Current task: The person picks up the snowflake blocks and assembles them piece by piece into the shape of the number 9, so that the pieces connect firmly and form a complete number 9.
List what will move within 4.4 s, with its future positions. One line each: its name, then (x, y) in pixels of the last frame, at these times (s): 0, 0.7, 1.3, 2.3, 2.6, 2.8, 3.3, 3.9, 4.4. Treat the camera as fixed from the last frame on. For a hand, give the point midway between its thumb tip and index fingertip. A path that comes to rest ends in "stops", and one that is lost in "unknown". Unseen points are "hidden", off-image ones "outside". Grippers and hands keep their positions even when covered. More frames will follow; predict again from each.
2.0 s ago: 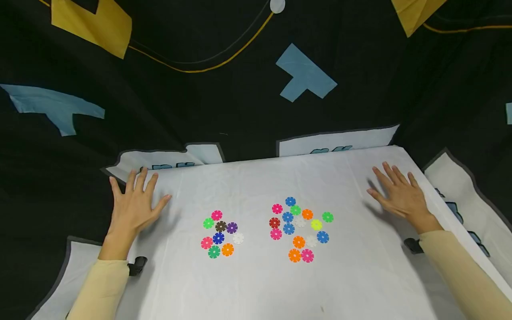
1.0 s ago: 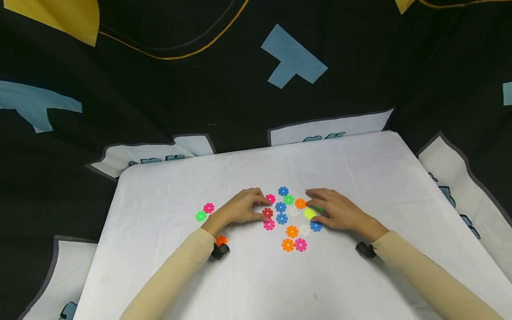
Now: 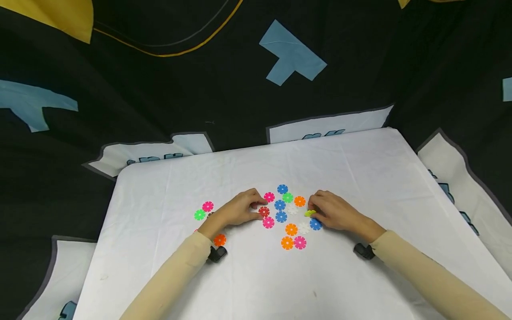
red snowflake block: (264, 212) (277, 214) (279, 216) (284, 222) (272, 211) (270, 210) (267, 207) (270, 209) (270, 211)
yellow snowflake block: (310, 212) (295, 210) (291, 213) (290, 218) (281, 209) (281, 207) (278, 207) (282, 210) (281, 210)
left hand: (260, 211) (270, 215) (274, 217) (281, 222) (275, 211) (274, 209) (273, 206) (279, 211) (277, 211)
right hand: (304, 213) (291, 212) (284, 216) (286, 217) (297, 196) (295, 199) (296, 202) (289, 211) (288, 210)

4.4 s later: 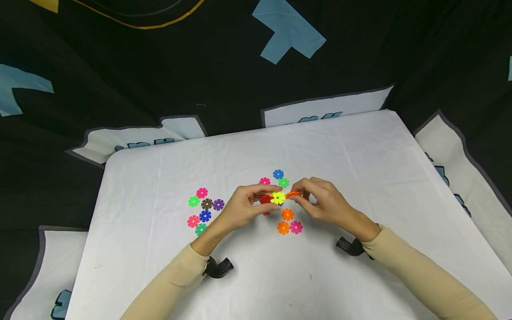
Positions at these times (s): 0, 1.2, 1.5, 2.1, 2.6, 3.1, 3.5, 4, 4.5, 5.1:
red snowflake block: (266, 199) (266, 203) (266, 204) (266, 205) (267, 206) (265, 207) (263, 207) (261, 207) stops
orange snowflake block: (293, 194) (292, 200) (290, 201) (289, 199) (293, 197) (290, 198) (291, 199) (289, 202) (281, 199) (281, 196)
right hand: (285, 198) (282, 201) (283, 201) (282, 202) (283, 198) (281, 199) (283, 198) (282, 199) (311, 192) (306, 190)

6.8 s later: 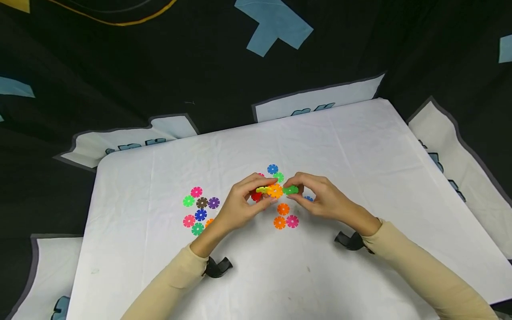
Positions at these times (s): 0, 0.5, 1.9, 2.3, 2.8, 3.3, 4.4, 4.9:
light green snowflake block: (290, 190) (291, 190) (290, 184) (290, 183) (292, 184) (290, 187) (281, 187) (279, 184)
blue snowflake block: (309, 199) (309, 199) (309, 199) (309, 199) (309, 199) hidden (309, 203) (301, 191)
right hand: (280, 194) (281, 195) (280, 188) (279, 187) (280, 188) (279, 190) (301, 204) (295, 194)

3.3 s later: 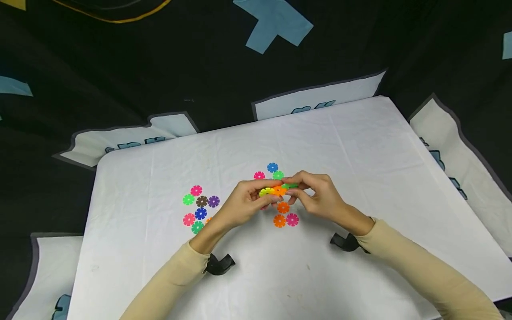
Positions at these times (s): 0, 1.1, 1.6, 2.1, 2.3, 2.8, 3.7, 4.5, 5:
red snowflake block: hidden hidden hidden (255, 207) (258, 208) (263, 215) (257, 214) (249, 212) hidden
yellow snowflake block: (266, 192) (258, 193) (254, 190) (259, 200) (262, 200) (265, 207) (260, 208) (247, 199) (247, 200)
orange snowflake block: (279, 190) (270, 190) (268, 186) (267, 191) (270, 191) (270, 201) (266, 203) (254, 194) (255, 198)
light green snowflake block: (290, 186) (281, 188) (277, 183) (276, 185) (278, 184) (277, 191) (274, 193) (261, 186) (262, 190)
blue snowflake block: hidden (309, 202) (301, 190) (295, 188) (293, 186) (289, 190) (284, 195) (274, 188) (273, 192)
left hand: (274, 191) (270, 190) (267, 186) (267, 184) (268, 184) (267, 195) (266, 198) (266, 187) (268, 193)
right hand: (279, 189) (301, 203) (295, 193) (289, 189) (290, 189) (289, 191) (284, 199) (278, 190) (277, 187)

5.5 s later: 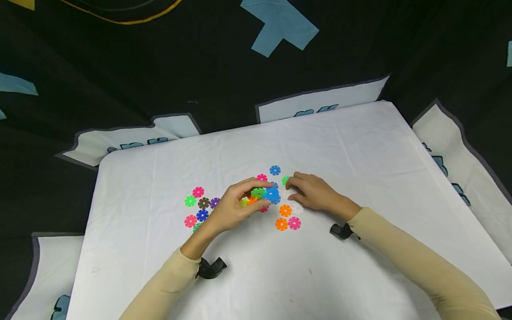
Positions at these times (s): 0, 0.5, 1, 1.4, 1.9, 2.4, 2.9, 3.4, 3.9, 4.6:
red snowflake block: hidden hidden hidden hidden hidden (251, 215) (252, 215) (250, 212) (258, 213) (273, 215)
yellow snowflake block: (244, 203) (242, 202) (248, 206) (247, 205) hidden hidden hidden hidden (249, 209) (266, 211)
orange snowflake block: (253, 200) (250, 200) (253, 202) (253, 201) (254, 201) (253, 200) hidden hidden hidden (261, 208)
light green snowflake block: (258, 193) (255, 193) (261, 198) (261, 197) (263, 199) (260, 195) (261, 198) (250, 195) (246, 197) (261, 199)
blue snowflake block: (271, 195) (269, 194) (274, 198) (274, 197) (275, 200) (273, 193) (274, 197) (261, 190) hidden hidden
white snowflake block: (286, 193) (288, 194) (293, 191) (288, 194) (286, 197) (284, 193) (286, 196) (272, 186) (265, 188) (268, 187)
right hand: (281, 195) (283, 196) (281, 197) (279, 200) (280, 202) (278, 199) (276, 198) (280, 182) (283, 184) (277, 184)

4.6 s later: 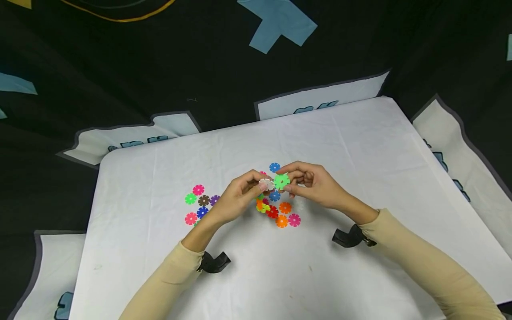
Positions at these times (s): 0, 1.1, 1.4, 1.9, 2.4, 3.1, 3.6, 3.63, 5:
light green snowflake block: (260, 196) hidden hidden hidden hidden hidden hidden hidden (248, 200)
blue snowflake block: hidden hidden hidden (266, 197) (265, 197) (262, 197) (264, 198) (265, 197) (255, 194)
light green snowflake block: (282, 181) (281, 182) (282, 185) (285, 183) (282, 186) (284, 184) (284, 185) (284, 185) (271, 187)
right hand: (276, 182) (273, 181) (274, 183) (277, 183) (274, 184) (278, 182) (276, 183) (276, 183) (291, 204)

